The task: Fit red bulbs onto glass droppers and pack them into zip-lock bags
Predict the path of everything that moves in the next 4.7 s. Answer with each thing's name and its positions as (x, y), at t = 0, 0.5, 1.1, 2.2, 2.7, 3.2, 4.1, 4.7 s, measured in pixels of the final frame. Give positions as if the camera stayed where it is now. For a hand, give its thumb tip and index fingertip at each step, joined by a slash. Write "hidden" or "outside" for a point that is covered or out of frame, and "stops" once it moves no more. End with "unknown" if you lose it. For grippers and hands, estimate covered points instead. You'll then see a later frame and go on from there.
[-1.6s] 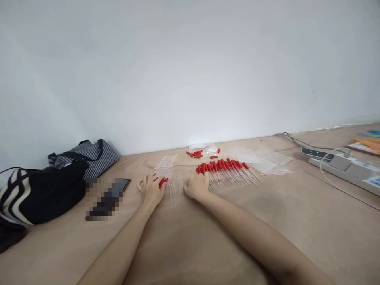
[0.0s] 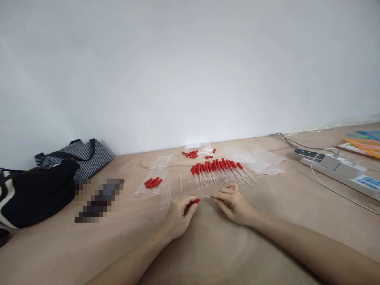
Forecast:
red rubber bulb: (195, 202) (194, 201) (192, 208) (190, 210) (210, 174) (206, 169) hidden hidden
glass dropper tube: (210, 197) (206, 200) (205, 206) (203, 208) (214, 181) hidden hidden hidden
red rubber bulb: hidden hidden hidden hidden hidden hidden (152, 184) (195, 198)
glass dropper tube: (180, 183) (180, 183) (180, 183) hidden hidden hidden (169, 181) (210, 188)
left hand: (197, 205)/(201, 204) (195, 203)/(201, 202) (198, 209)/(199, 212) (196, 210)/(196, 213) (163, 184)/(162, 179) (155, 184)/(155, 182) (156, 182)/(155, 183) (193, 201)/(199, 198)
right hand: (218, 201)/(209, 198) (214, 204)/(204, 201) (216, 205)/(208, 208) (205, 206)/(204, 211) (208, 176)/(209, 184) (205, 172)/(207, 177) (171, 182)/(175, 186) (219, 194)/(213, 192)

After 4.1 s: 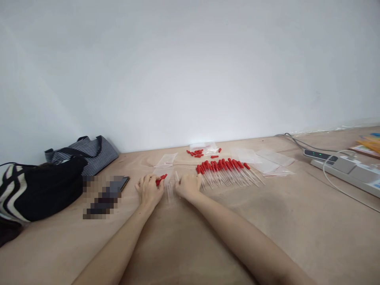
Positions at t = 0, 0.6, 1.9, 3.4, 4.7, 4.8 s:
red rubber bulb: (158, 181) (203, 196) (203, 210) (195, 172) stops
glass dropper tube: (178, 179) (221, 188) (215, 208) (201, 180) stops
left hand: (162, 180)/(162, 181) (201, 200)/(207, 197) (208, 211)/(210, 210) (161, 182)/(160, 179) (159, 179)/(159, 180) (159, 179)/(159, 179)
right hand: (177, 180)/(181, 184) (227, 194)/(221, 192) (219, 206)/(218, 211) (205, 178)/(207, 178) (177, 185)/(180, 186) (179, 185)/(180, 186)

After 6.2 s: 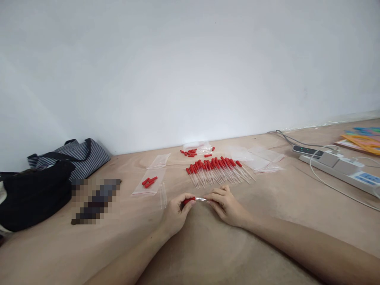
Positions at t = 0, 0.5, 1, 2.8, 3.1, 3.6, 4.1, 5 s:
red rubber bulb: (189, 200) (190, 205) (189, 208) hidden (184, 170) stops
glass dropper tube: (203, 199) (204, 203) (202, 206) hidden (190, 180) stops
glass dropper tube: hidden hidden hidden hidden hidden hidden (193, 192) (198, 182)
clear zip-lock bag: (148, 182) (148, 182) (148, 182) (148, 182) (154, 178) (159, 183) (172, 180) (165, 183)
left hand: (194, 201)/(197, 200) (195, 205)/(197, 206) (197, 208)/(198, 212) unknown
right hand: (209, 202)/(202, 201) (213, 203)/(205, 206) (207, 205)/(206, 211) (213, 195)/(210, 195) (212, 196)/(210, 198) (212, 196)/(210, 199) (210, 197)/(208, 198) (201, 186)/(201, 187)

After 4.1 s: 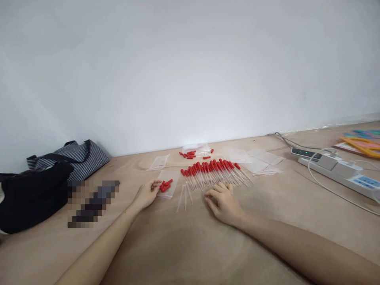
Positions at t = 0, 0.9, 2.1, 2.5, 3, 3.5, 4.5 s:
red rubber bulb: hidden (161, 181) (189, 201) (188, 206) (191, 211) (190, 201) hidden
glass dropper tube: (191, 195) (196, 185) (201, 201) (201, 204) (202, 209) (203, 201) hidden
left hand: (159, 187)/(163, 183) (159, 182)/(160, 176) (191, 202)/(193, 202) (193, 205)/(194, 207) (195, 209)/(195, 213) (192, 203)/(191, 196) (183, 165)/(181, 164)
right hand: (207, 200)/(205, 201) (198, 189)/(199, 190) (208, 205)/(202, 204) (212, 205)/(202, 206) (206, 206)/(207, 212) (205, 199)/(207, 209) (211, 202)/(205, 193)

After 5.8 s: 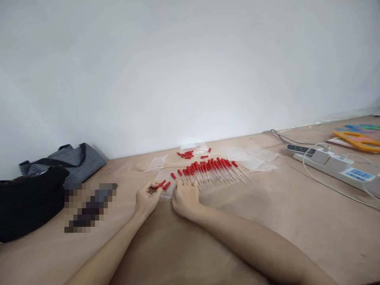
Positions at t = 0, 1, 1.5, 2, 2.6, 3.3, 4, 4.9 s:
red rubber bulb: (161, 185) (193, 199) (191, 205) (192, 210) (170, 176) stops
glass dropper tube: (178, 190) (203, 196) (202, 203) (203, 207) (184, 189) (178, 185) stops
red rubber bulb: (167, 186) (167, 186) (167, 186) (167, 186) (167, 186) (167, 186) (175, 190) (194, 187)
glass dropper tube: (171, 202) (171, 202) (171, 202) (171, 202) (171, 202) (171, 202) (173, 200) (201, 189)
left hand: (163, 187)/(160, 190) (197, 201)/(197, 200) (197, 206)/(199, 203) (199, 211)/(202, 208) (179, 178)/(171, 174) (170, 178)/(166, 177) (175, 192)/(175, 193) (198, 190)/(194, 189)
right hand: (176, 196)/(177, 184) (209, 199)/(204, 199) (211, 202)/(203, 204) (207, 206)/(209, 214) (206, 197)/(202, 195) (210, 197)/(206, 197) (210, 198)/(207, 201) (203, 196)/(200, 192)

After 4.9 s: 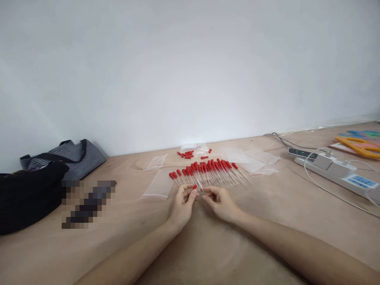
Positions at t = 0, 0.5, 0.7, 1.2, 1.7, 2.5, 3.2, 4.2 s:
red rubber bulb: (193, 188) (187, 196) (186, 197) (186, 203) (188, 209) (191, 205) (205, 180) (217, 178)
glass dropper tube: (200, 190) (200, 195) (200, 197) (199, 201) (201, 206) (202, 203) (215, 187) (209, 190)
clear zip-lock bag: (159, 184) (159, 184) (159, 184) (159, 184) (159, 184) (159, 184) (154, 193) (156, 202)
left hand: (197, 190)/(193, 190) (189, 198)/(193, 196) (190, 199)/(193, 197) (191, 202)/(193, 205) (195, 208)/(197, 212) (195, 205)/(195, 203) (153, 203)/(155, 198) (155, 204)/(155, 194)
right hand: (202, 196)/(199, 192) (205, 199)/(200, 200) (205, 201)/(199, 200) (207, 201)/(204, 205) (206, 205)/(208, 210) (206, 203)/(200, 203) (218, 190)/(206, 186) (215, 187)/(209, 185)

